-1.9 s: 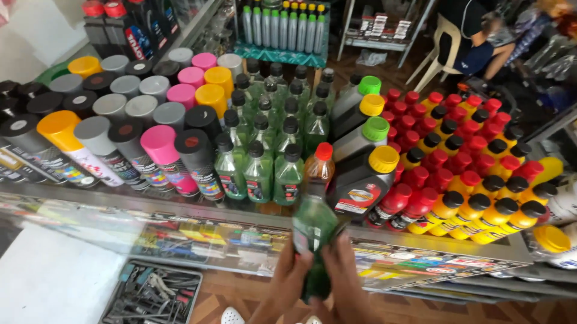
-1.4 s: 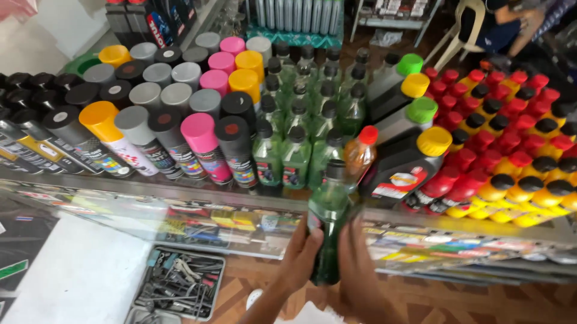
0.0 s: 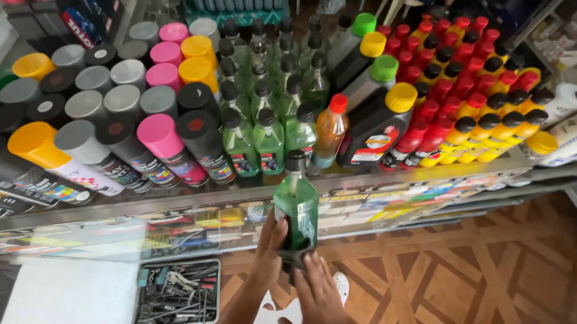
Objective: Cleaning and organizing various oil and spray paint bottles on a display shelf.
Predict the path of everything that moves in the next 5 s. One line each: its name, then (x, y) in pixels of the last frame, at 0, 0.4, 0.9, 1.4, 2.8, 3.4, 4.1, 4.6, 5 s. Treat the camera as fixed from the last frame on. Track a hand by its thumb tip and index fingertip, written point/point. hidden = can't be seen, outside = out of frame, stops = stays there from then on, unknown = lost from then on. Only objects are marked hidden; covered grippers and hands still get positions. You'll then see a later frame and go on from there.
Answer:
green liquid bottle with black cap: (296, 212) (345, 200) (331, 198) (318, 207) (305, 195) (327, 203) (310, 190) (308, 181) (318, 201)
dark gray wiping cloth: (296, 258) (344, 218) (330, 199) (326, 176) (315, 219) (341, 180) (320, 215) (306, 200) (326, 165)
left hand: (287, 223)/(292, 200) (333, 208)/(340, 189) (322, 204)/(332, 196) (298, 207)/(319, 201) (298, 206)/(293, 186) (318, 208)/(316, 186) (293, 195)/(302, 182) (296, 189)/(304, 173) (301, 194)/(304, 175)
right hand: (282, 302)/(298, 263) (336, 280)/(346, 227) (332, 273)/(336, 214) (315, 251)/(320, 194) (312, 290)/(313, 237) (323, 259)/(335, 201) (324, 282)/(325, 224) (308, 269)/(315, 207) (317, 244)/(326, 184)

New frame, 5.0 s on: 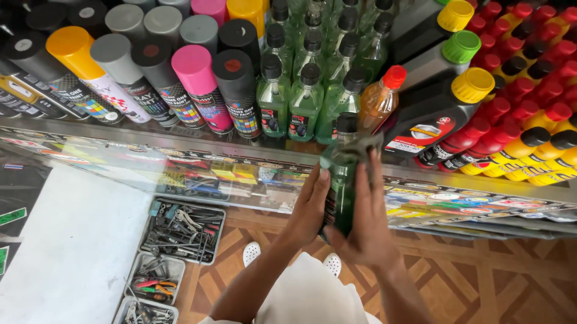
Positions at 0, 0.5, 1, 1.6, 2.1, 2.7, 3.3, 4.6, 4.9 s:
green liquid bottle with black cap: (340, 184) (333, 196) (328, 190) (328, 197) (319, 201) (302, 189) (318, 209) (358, 172) (429, 131)
dark gray wiping cloth: (359, 149) (347, 151) (343, 158) (348, 161) (342, 214) (339, 214) (372, 190) (368, 231) (421, 171)
left hand: (324, 173)/(331, 155) (328, 194)/(332, 169) (319, 183)/(328, 168) (332, 195)/(326, 178) (302, 195)/(313, 184) (316, 209)/(297, 181) (325, 229)/(320, 195) (367, 199)/(354, 154) (459, 175)/(446, 91)
right hand: (327, 227)/(354, 169) (320, 226)/(343, 171) (316, 226)/(338, 175) (338, 222)/(347, 160) (323, 262)/(337, 202) (341, 221)/(329, 208) (378, 206)/(371, 200) (340, 233)/(359, 198) (376, 197)/(423, 153)

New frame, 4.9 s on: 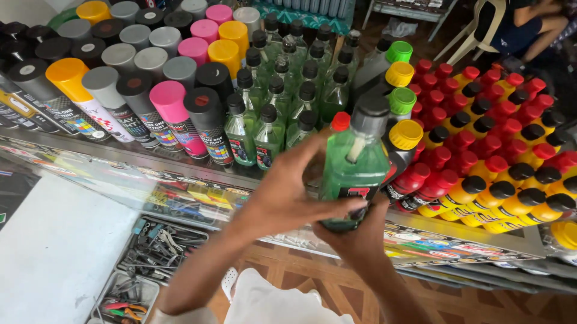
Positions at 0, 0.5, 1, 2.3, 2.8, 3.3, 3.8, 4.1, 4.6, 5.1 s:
green liquid bottle with black cap: (354, 169) (365, 46) (354, 64) (339, 109) (335, 119) (332, 116) stops
green liquid bottle with black cap: (334, 95) (334, 95) (334, 95) (334, 95) (334, 95) (334, 95) (335, 80) (336, 69) outside (297, 161)
dark gray wiping cloth: (352, 205) (469, 51) (400, 12) (349, 78) (344, 90) (344, 83) (343, 76) (344, 73) (390, 139) (467, 251)
left hand: (357, 213)/(351, 137) (346, 79)/(360, 13) (336, 79)/(345, 28) (336, 99)/(341, 67) (336, 108)/(341, 79) (331, 106)/(345, 71) (330, 95)/(325, 65) (305, 56)/(279, 3) (351, 43)/outside (283, 209)/(291, 129)
right hand: (318, 226)/(363, 188) (445, 29)/(454, 8) (375, 24)/(367, 4) (342, 94)/(350, 81) (339, 106)/(354, 95) (418, 61)/(425, 58) (347, 84)/(343, 66) (345, 84)/(348, 69) unknown

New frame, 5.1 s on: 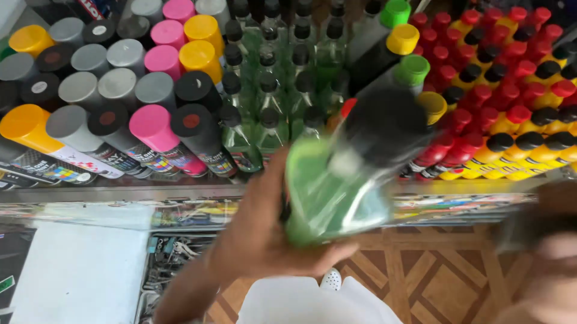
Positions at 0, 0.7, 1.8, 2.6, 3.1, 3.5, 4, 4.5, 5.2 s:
green liquid bottle with black cap: (338, 184) (351, 231) (308, 227) (303, 239) (313, 254) (303, 239) (299, 248) (305, 262) (306, 257)
dark gray wiping cloth: (532, 229) (359, 259) (315, 255) (319, 210) (345, 206) (319, 272) (327, 239) (325, 219) (327, 225)
left hand: (342, 247)/(331, 156) (338, 237)/(335, 212) (290, 233)/(304, 206) (279, 251)/(303, 213) (296, 267)/(310, 226) (306, 262)/(299, 222) (284, 249)/(292, 219) (290, 261)/(298, 225) (308, 263)/(305, 231)
right hand: (507, 268)/(539, 215) (348, 311)/(353, 272) (295, 312)/(300, 267) (280, 288)/(296, 234) (301, 284)/(333, 227) (290, 323)/(310, 279) (291, 321)/(314, 266) (306, 300)/(319, 234) (303, 304)/(308, 252)

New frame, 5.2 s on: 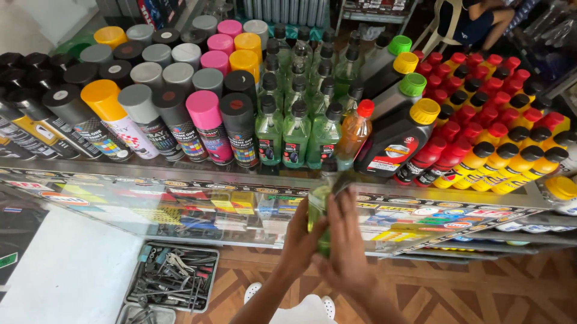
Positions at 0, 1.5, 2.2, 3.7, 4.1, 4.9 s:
green liquid bottle with black cap: (323, 212) (302, 213) (314, 217) (329, 231) (327, 188) (375, 189)
dark gray wiping cloth: (343, 183) (337, 237) (332, 184) (376, 188) (348, 202) hidden
left hand: (323, 219)/(321, 195) (309, 231)/(301, 191) (326, 240)/(294, 202) (328, 239)/(330, 194) (321, 180)/(326, 160) (391, 201)/(369, 146)
right hand: (317, 252)/(326, 202) (337, 243)/(333, 222) (324, 210)/(346, 176) (352, 197)/(365, 169) (337, 236)/(345, 206) (364, 237)/(362, 201)

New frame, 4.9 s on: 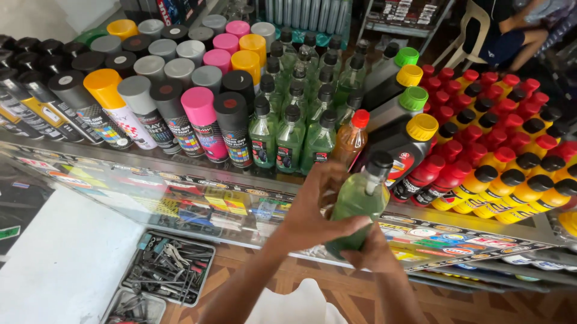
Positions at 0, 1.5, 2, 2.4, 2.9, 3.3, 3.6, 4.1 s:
green liquid bottle with black cap: (358, 207) (401, 49) (387, 11) (371, 39) (354, 68) (347, 91) stops
dark gray wiping cloth: hidden (471, 20) outside outside (379, 34) (359, 75) (357, 73) (360, 60)
left hand: (361, 223)/(347, 164) (422, 59)/(420, 6) (396, 11)/outside (378, 44)/(386, 13) (360, 77)/(358, 48) (350, 78)/(349, 53) (348, 77)/(349, 54) (346, 59)/(353, 34)
right hand: (347, 254)/(350, 217) (449, 10)/outside outside (394, 7)/outside (370, 47)/(365, 38) (355, 89)/(361, 74) (356, 87)/(355, 74) (359, 70)/(353, 57)

